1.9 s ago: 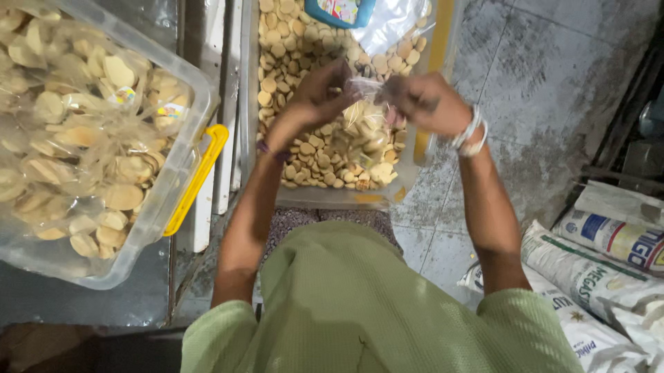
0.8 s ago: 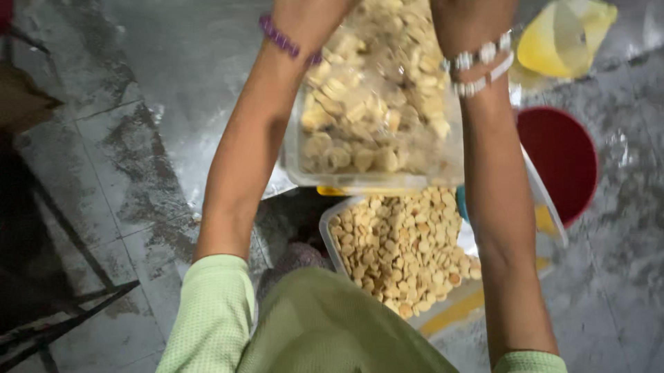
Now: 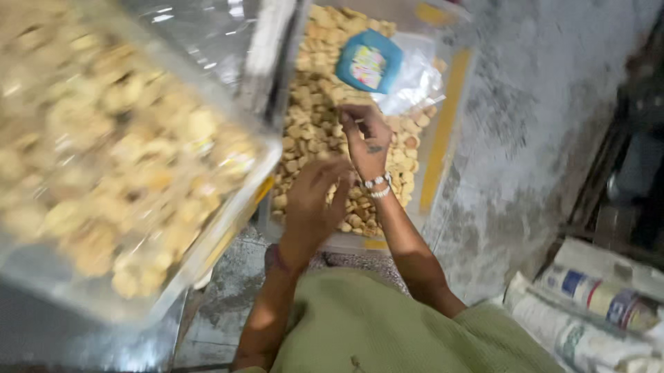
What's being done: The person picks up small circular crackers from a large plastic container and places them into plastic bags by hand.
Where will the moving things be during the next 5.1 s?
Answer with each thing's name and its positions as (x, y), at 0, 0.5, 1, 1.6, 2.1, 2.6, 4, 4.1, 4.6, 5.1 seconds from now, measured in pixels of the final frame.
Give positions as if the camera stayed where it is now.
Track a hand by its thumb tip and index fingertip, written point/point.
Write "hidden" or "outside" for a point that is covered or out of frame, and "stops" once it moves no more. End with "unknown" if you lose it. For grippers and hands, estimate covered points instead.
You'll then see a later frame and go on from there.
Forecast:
clear plastic bag: hidden (411, 112) (377, 146) (356, 206) (363, 185) (329, 166) (314, 211) (315, 210) (319, 213) (331, 210)
left hand: (350, 176)/(348, 161) (351, 177)/(354, 167) (383, 167)/(366, 144) (354, 179)/(354, 179) (346, 179)/(344, 180) (311, 159)/(321, 152) (295, 217)/(304, 197) (295, 218)/(304, 198) (301, 218)/(309, 199) (313, 209)/(326, 191)
right hand: (346, 115)/(346, 109) (407, 107)/(407, 103) (395, 155)/(398, 153) (364, 184)/(363, 179) (356, 194)/(362, 197) (363, 95)/(364, 93) (351, 208)/(349, 192) (352, 205)/(348, 191) (361, 210)/(356, 198) (360, 208)/(349, 200)

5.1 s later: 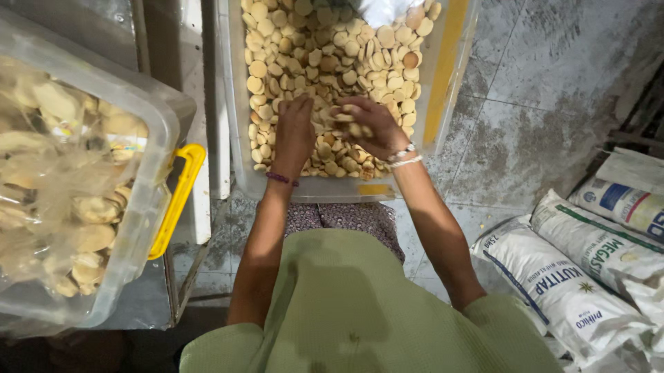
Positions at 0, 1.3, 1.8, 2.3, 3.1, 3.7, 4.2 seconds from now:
clear plastic bag: (322, 120) (304, 128) (291, 123) (290, 119) (306, 120) (319, 123) (327, 133)
handful of round crackers: hidden hidden hidden hidden (352, 126) (324, 121) hidden
left hand: (302, 123)/(312, 99) (288, 132)/(289, 107) (279, 133)/(278, 110) (276, 134)/(275, 108) (287, 127)/(291, 103) (305, 131)/(310, 104) (320, 126)/(315, 122)
right hand: (352, 111)/(339, 104) (347, 123)/(346, 112) (328, 128)/(323, 103) (320, 127)/(314, 101) (355, 111)/(340, 110) (329, 127)/(323, 110) (340, 113)/(341, 121)

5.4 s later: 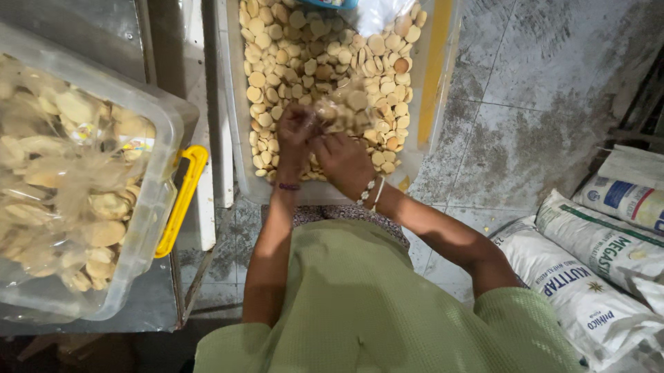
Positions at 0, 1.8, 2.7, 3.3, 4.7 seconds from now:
clear plastic bag: (345, 107) outside hidden hidden hidden
clear plastic bag: hidden hidden outside outside (337, 125)
left hand: (316, 119)/(314, 113) outside (287, 135)/(283, 122) (345, 100)/(351, 103) (330, 95)/(325, 110)
right hand: (326, 153)/(322, 144) outside (374, 12)/(376, 10) outside (349, 75)/(355, 99)

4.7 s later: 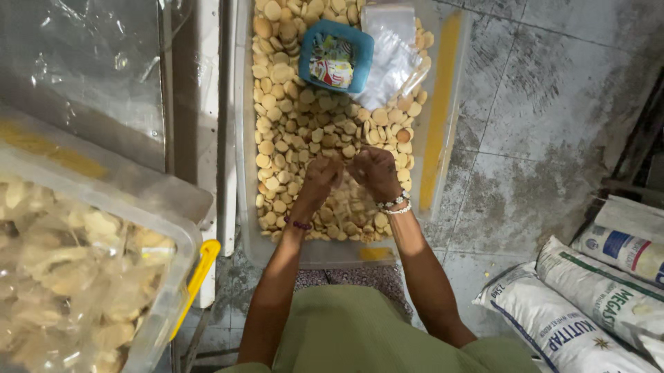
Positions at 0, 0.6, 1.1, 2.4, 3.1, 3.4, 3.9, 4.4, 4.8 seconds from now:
clear plastic bag: (349, 192) (314, 138) (318, 163) (288, 209) (295, 209) (301, 208) (309, 210) (315, 210) (320, 213)
small colorful paper label: hidden (327, 68) (311, 151) (279, 197) (282, 200) hidden hidden hidden hidden
handful of round crackers: hidden hidden hidden hidden (335, 216) (349, 217) (352, 213) (353, 214) (333, 203)
left hand: (342, 162)/(336, 174) (292, 145)/(298, 134) (306, 152)/(308, 137) (272, 201)/(283, 188) (272, 204)/(282, 192) (281, 207)/(289, 195) (292, 209)/(299, 200) (297, 210)/(305, 199) (317, 210)/(316, 193)
right hand: (360, 150)/(366, 168) (331, 63)/(330, 54) (321, 154)/(322, 136) (287, 239)/(281, 224) (339, 197)/(323, 202) (351, 198)/(327, 204) (359, 193)/(339, 191) (355, 195)/(340, 189) (332, 201)/(326, 191)

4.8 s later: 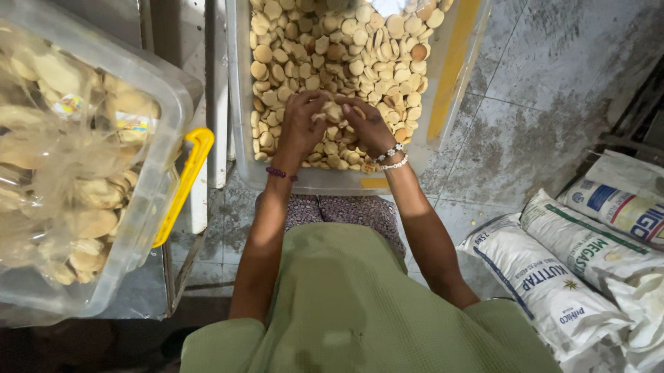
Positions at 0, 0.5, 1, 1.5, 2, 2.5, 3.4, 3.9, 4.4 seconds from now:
clear plastic bag: (328, 120) (327, 114) (325, 116) (326, 117) (324, 115) (322, 116) (328, 109) (340, 102) (344, 107)
handful of round crackers: (342, 112) (356, 123) (351, 133) (366, 126) (375, 115) (373, 115) hidden hidden hidden
left hand: (326, 117)/(326, 97) (314, 120)/(319, 96) (316, 119)/(317, 98) (310, 122)/(313, 99) (305, 122)/(313, 107) (303, 122)/(310, 99) (317, 109)/(317, 89) (321, 114)/(329, 94) (327, 108)/(335, 96)
right hand: (343, 108)/(336, 100) (371, 96)/(345, 102) (358, 123)/(336, 108) (357, 131)/(346, 111) (366, 113)/(362, 106) (393, 92)/(359, 93) (333, 124)/(320, 118) (369, 120)/(359, 109) (374, 118)/(360, 111)

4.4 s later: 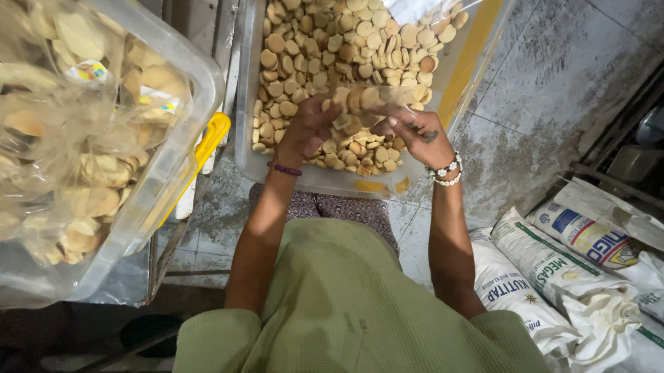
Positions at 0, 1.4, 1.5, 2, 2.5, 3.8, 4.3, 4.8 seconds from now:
clear plastic bag: (358, 106) (351, 143) (353, 141) (332, 119) (339, 117) (341, 127) (160, 155) outside
handful of round crackers: hidden hidden hidden (380, 80) (346, 105) hidden hidden hidden
left hand: (340, 105)/(348, 94) (339, 135)/(345, 128) (338, 136)/(345, 127) (316, 118)/(324, 107) (328, 121)/(334, 93) (346, 94)/(356, 91) (116, 183)/(99, 172) outside
right hand: (388, 120)/(375, 111) (367, 152)/(362, 150) (385, 119)/(376, 116) (387, 92)/(375, 78) (352, 128)/(354, 101) (365, 113)/(361, 111) (177, 135)/(182, 132) outside

